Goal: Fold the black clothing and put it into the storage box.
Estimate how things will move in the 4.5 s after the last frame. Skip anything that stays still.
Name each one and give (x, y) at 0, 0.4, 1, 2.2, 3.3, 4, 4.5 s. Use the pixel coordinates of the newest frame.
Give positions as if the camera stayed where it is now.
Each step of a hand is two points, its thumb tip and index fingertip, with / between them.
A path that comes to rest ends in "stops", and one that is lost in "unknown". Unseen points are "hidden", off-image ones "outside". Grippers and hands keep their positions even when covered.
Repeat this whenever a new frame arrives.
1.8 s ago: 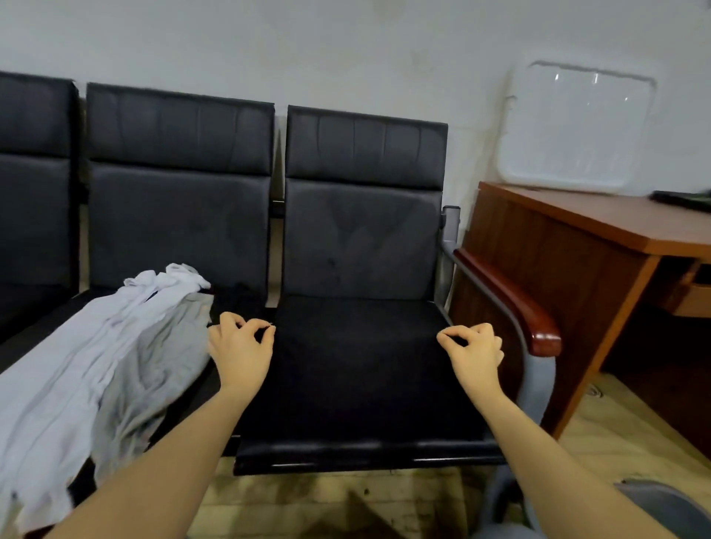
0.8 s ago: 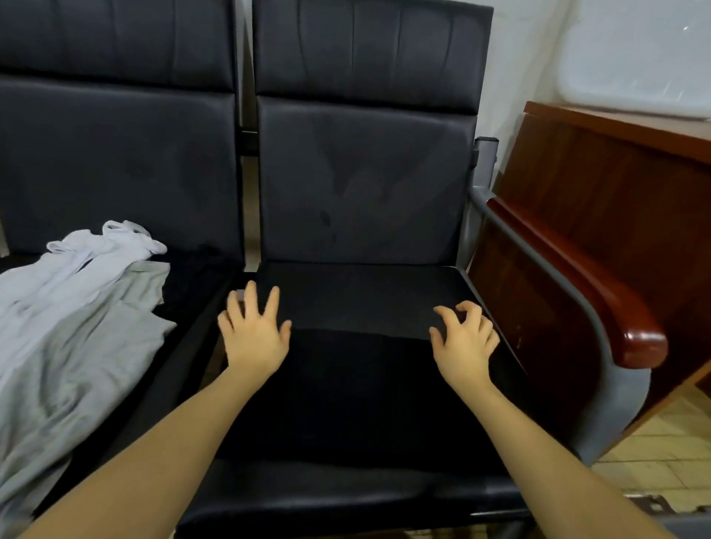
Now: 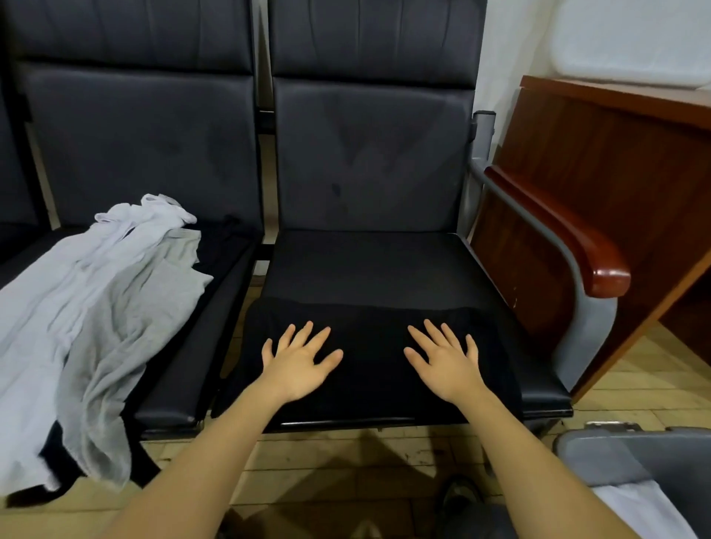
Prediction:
black garment: (372, 358) (363, 360) (370, 349) (352, 357) (415, 359) (426, 357) (384, 342)
left hand: (339, 349)/(328, 324) (297, 341)/(287, 315) (276, 325)/(261, 307) (288, 288)/(287, 264) (433, 307)/(432, 292) (441, 306)/(438, 290) (370, 317)/(372, 303)
right hand: (408, 346)/(410, 324) (353, 341)/(357, 316) (382, 331)/(383, 309) (339, 317)/(336, 304) (463, 307)/(468, 300) (483, 305)/(476, 299) (405, 320)/(398, 305)

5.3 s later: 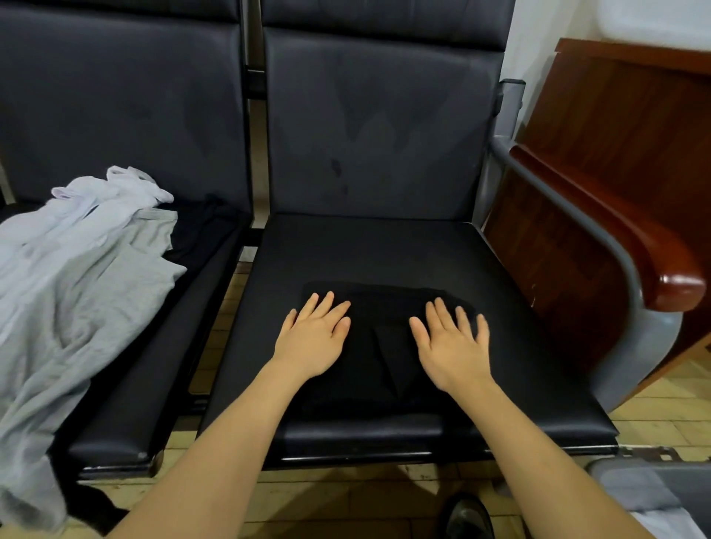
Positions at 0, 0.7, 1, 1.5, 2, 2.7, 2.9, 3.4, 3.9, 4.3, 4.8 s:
black garment: (380, 350) (372, 350) (374, 359) (384, 362) (389, 370) (379, 366) (385, 370) (470, 356) outside outside outside
left hand: (346, 316)/(349, 296) (349, 377)/(347, 336) (341, 387)/(339, 345) (375, 403)/(389, 371) (367, 388)/(382, 351) (330, 334)/(333, 308) (334, 321)/(338, 295) (395, 262)/(400, 220) outside outside outside/(710, 523)
right hand: (415, 318)/(428, 299) (364, 348)/(388, 315) (405, 347)/(410, 302) (407, 353)/(409, 308) (439, 369)/(437, 347) (430, 344)/(422, 315) (442, 330)/(432, 304) (559, 294)/(550, 251) outside outside outside

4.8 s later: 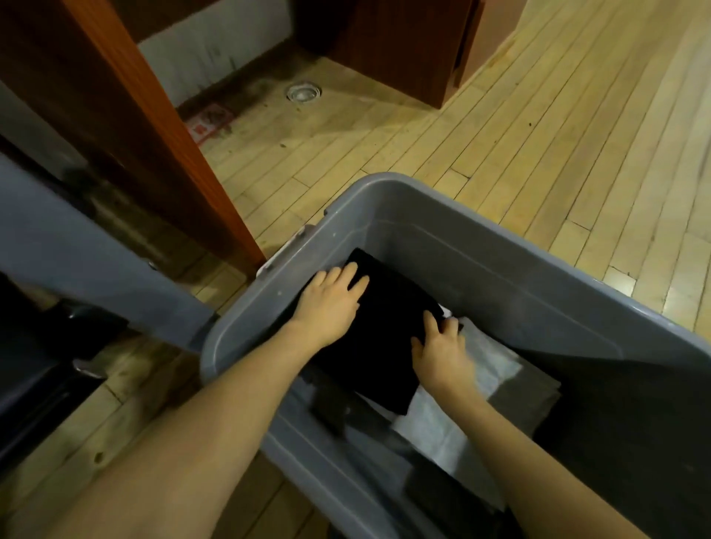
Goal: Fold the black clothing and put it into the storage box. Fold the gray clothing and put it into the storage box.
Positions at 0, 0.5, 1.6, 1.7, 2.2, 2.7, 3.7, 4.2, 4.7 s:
black garment: (372, 331) (323, 328) stops
left hand: (358, 295)/(366, 264) (317, 267)/(324, 222) unknown
right hand: (417, 335)/(431, 309) (395, 281)/(403, 252) unknown

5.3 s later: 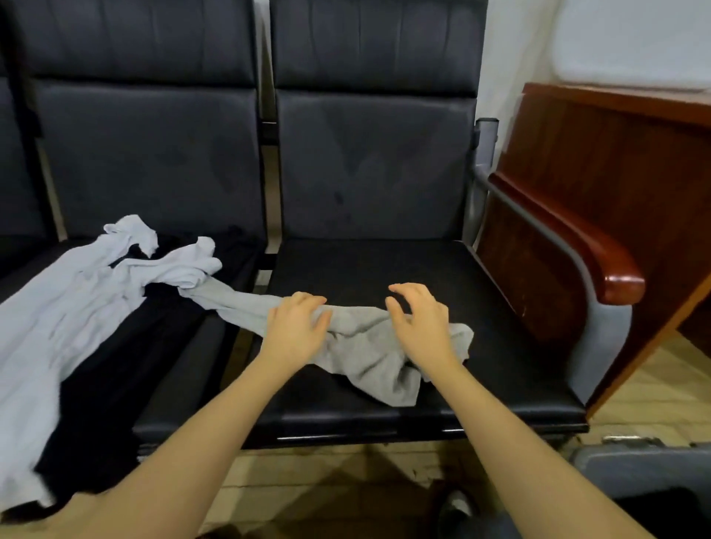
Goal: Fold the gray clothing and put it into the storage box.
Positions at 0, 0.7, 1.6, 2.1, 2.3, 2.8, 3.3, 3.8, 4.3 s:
gray tank top: (361, 345) (349, 330) (373, 326) (380, 330) (381, 331) (373, 312) (351, 333) (372, 336) (370, 335)
left hand: (329, 307)/(324, 300) (316, 339)/(317, 319) (340, 337)/(341, 322) (355, 335)/(351, 312) (346, 330)/(344, 310) (321, 287)/(323, 279) (333, 302)/(332, 291) (348, 327)/(347, 327) (365, 291)/(370, 288)
right hand: (389, 297)/(388, 286) (366, 331)/(362, 309) (388, 328)/(381, 311) (388, 362)/(392, 355) (397, 362)/(395, 360) (444, 299)/(423, 292) (357, 316)/(360, 322) (407, 315)/(407, 320) (390, 297)/(389, 285)

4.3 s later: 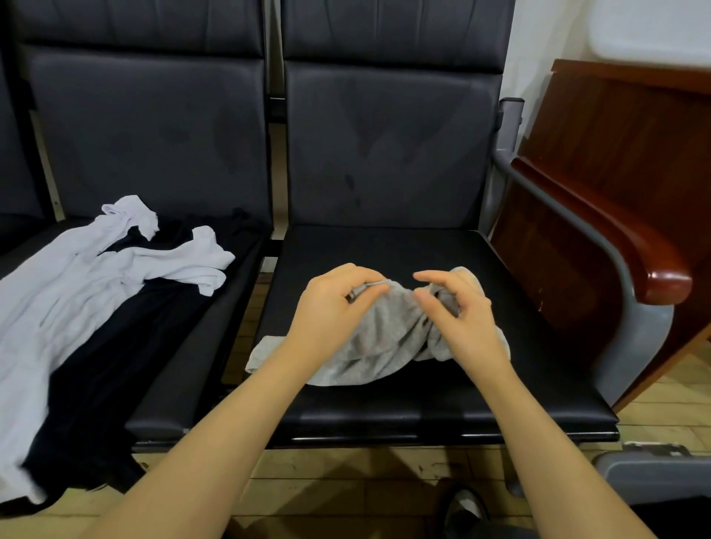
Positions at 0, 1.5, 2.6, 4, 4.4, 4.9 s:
gray tank top: (389, 333) (389, 356) (396, 356) (409, 336) (369, 337) (383, 366)
left hand: (382, 283)/(388, 280) (369, 287)/(368, 290) (316, 273)/(321, 250) outside (191, 75)/(169, 79) (172, 84)/(188, 95)
right hand: (410, 290)/(410, 277) (383, 301)/(385, 305) (457, 296)/(445, 281) outside (608, 100)/(606, 110) (631, 106)/(637, 118)

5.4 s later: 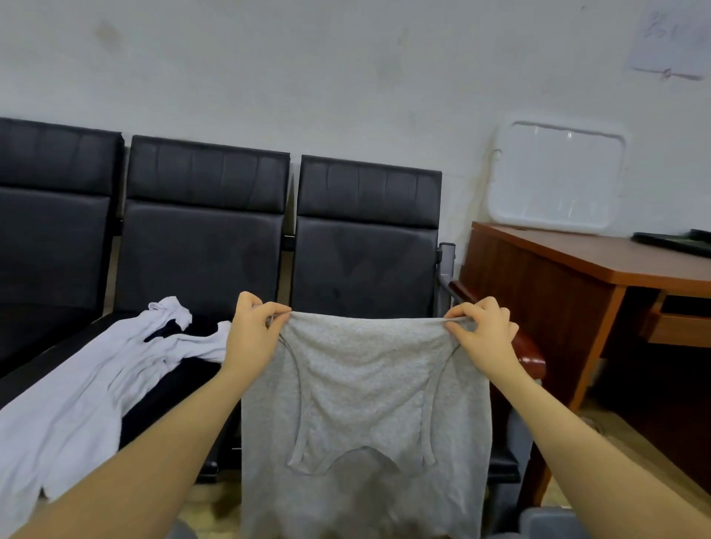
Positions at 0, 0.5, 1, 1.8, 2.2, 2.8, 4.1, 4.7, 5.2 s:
gray tank top: (364, 428) (353, 443) (348, 457) (355, 424) (358, 371) (360, 410) (357, 413) (356, 412) (351, 412)
left hand: (284, 311)/(285, 308) (290, 361)/(292, 359) (282, 388)/(294, 385) (311, 339)/(311, 340) (320, 291)/(319, 292) (308, 332)/(301, 337) (321, 412)/(309, 392) (282, 393)/(276, 377) (291, 365)/(295, 348)
right hand: (448, 320)/(446, 316) (410, 364)/(407, 363) (404, 387)/(398, 389) (399, 340)/(396, 340) (408, 300)/(405, 298) (416, 347)/(413, 346) (396, 412)/(398, 400) (366, 400)/(366, 387) (336, 408)/(341, 389)

